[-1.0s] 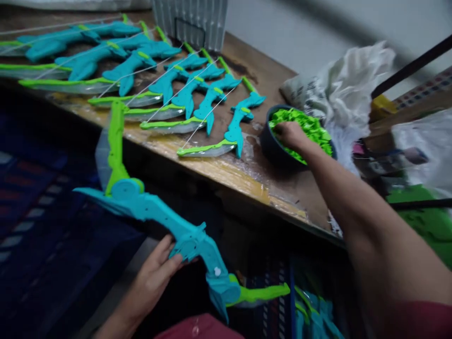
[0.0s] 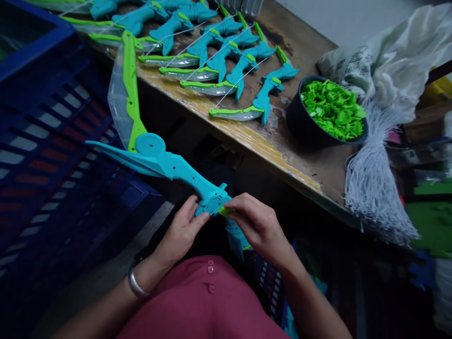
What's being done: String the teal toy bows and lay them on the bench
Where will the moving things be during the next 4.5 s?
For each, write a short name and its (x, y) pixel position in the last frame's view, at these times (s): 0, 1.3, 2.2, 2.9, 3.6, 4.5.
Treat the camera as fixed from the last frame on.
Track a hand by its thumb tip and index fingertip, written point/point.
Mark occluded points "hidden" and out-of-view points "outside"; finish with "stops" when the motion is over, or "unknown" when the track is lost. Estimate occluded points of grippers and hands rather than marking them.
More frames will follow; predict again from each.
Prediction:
teal toy bow with green limbs: (212, 199) (216, 215) (214, 208) (213, 206) (210, 188) (211, 190)
small green plastic cap: (225, 210) (219, 229) (215, 220) (213, 218) (202, 189) (207, 192)
left hand: (211, 209)/(210, 197) (221, 234)/(218, 210) (216, 223)/(213, 205) (216, 221)/(213, 204) (204, 191)/(210, 181) (209, 191)/(214, 185)
right hand: (230, 215)/(224, 208) (222, 231)/(231, 196) (216, 223)/(222, 195) (213, 220)/(221, 205) (197, 182)/(216, 182) (203, 188)/(211, 189)

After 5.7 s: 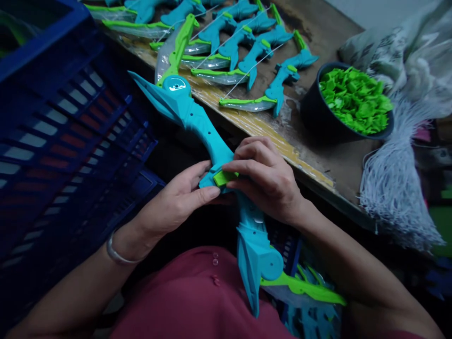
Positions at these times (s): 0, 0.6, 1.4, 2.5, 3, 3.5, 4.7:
teal toy bow with green limbs: (222, 167) (225, 163) (219, 178) (220, 180) (223, 180) (219, 176) (222, 210)
small green plastic cap: (224, 177) (227, 178) (219, 195) (218, 186) hidden hidden hidden
left hand: (227, 187)/(234, 165) (229, 186)/(238, 165) (219, 198)/(221, 175) (218, 186)/(213, 177) (216, 172)/(219, 162) (209, 174)/(222, 162) (221, 220)/(223, 197)
right hand: (224, 184)/(220, 175) (232, 184)/(222, 173) (218, 207)/(230, 174) (223, 194)/(228, 191) (336, 94)/(330, 96) (340, 91)/(339, 94) (236, 215)/(238, 217)

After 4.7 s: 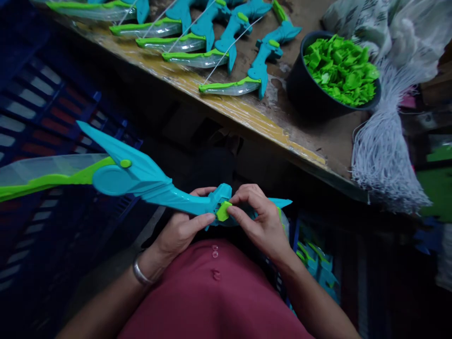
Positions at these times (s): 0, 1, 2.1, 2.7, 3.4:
teal toy bow with green limbs: (215, 202) (209, 208) hidden (226, 203) (227, 236)
small green plastic cap: hidden hidden hidden (228, 215) (229, 246)
white bowstring: hidden hidden hidden (225, 209) (232, 186)
left hand: (215, 213)/(215, 189) (217, 219)/(212, 201) unknown
right hand: (229, 206)/(232, 208) (219, 214)/(220, 203) (367, 154)/(367, 161) (240, 219)/(245, 228) (256, 75)/(249, 93)

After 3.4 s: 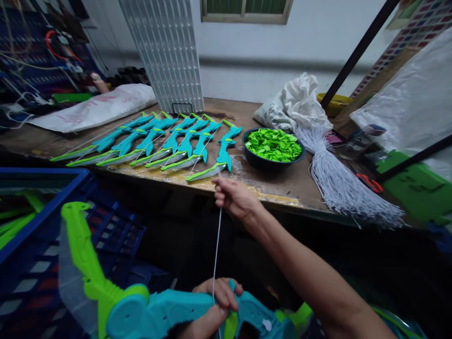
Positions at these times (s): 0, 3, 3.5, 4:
teal toy bow with green limbs: (226, 313) (193, 277) (205, 284) outside
small green plastic cap: (230, 326) (192, 291) hidden hidden
white bowstring: (217, 254) hidden hidden (75, 333)
left hand: (226, 305)/(224, 309) (21, 315)/(80, 261) (48, 272)/(83, 272) outside/(103, 325)

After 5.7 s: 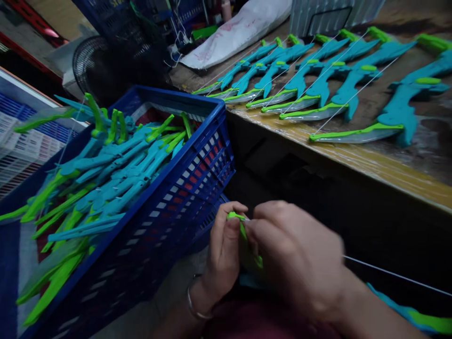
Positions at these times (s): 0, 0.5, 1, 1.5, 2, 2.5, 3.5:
teal toy bow with green limbs: (272, 287) (304, 305) (327, 299) (308, 302) (373, 299) (376, 299) (393, 308)
white bowstring: (388, 273) (375, 255) (404, 268) (411, 271) (407, 265) (396, 262) (405, 265)
left hand: (238, 218)/(246, 210) (241, 212)/(243, 221) (242, 215)/(252, 227) (246, 212)/(251, 227) (248, 214)/(252, 229) (249, 215)/(250, 230) (257, 210)/(253, 230)
right hand: (265, 237)/(250, 234) (251, 222)/(244, 229) (247, 216)/(260, 220) (255, 223)/(251, 240) (260, 215)/(260, 225) (263, 222)/(255, 231) (268, 231)/(265, 236)

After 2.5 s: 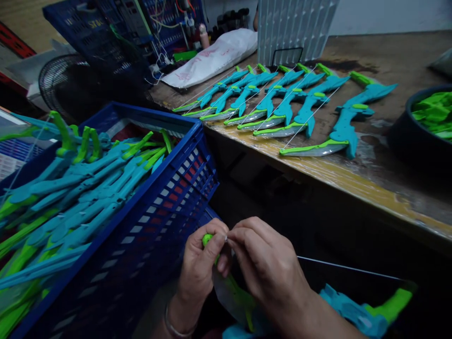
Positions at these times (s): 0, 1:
teal toy bow with green limbs: (332, 306) (346, 312)
right hand: (234, 240)/(228, 251) (239, 250)/(236, 256)

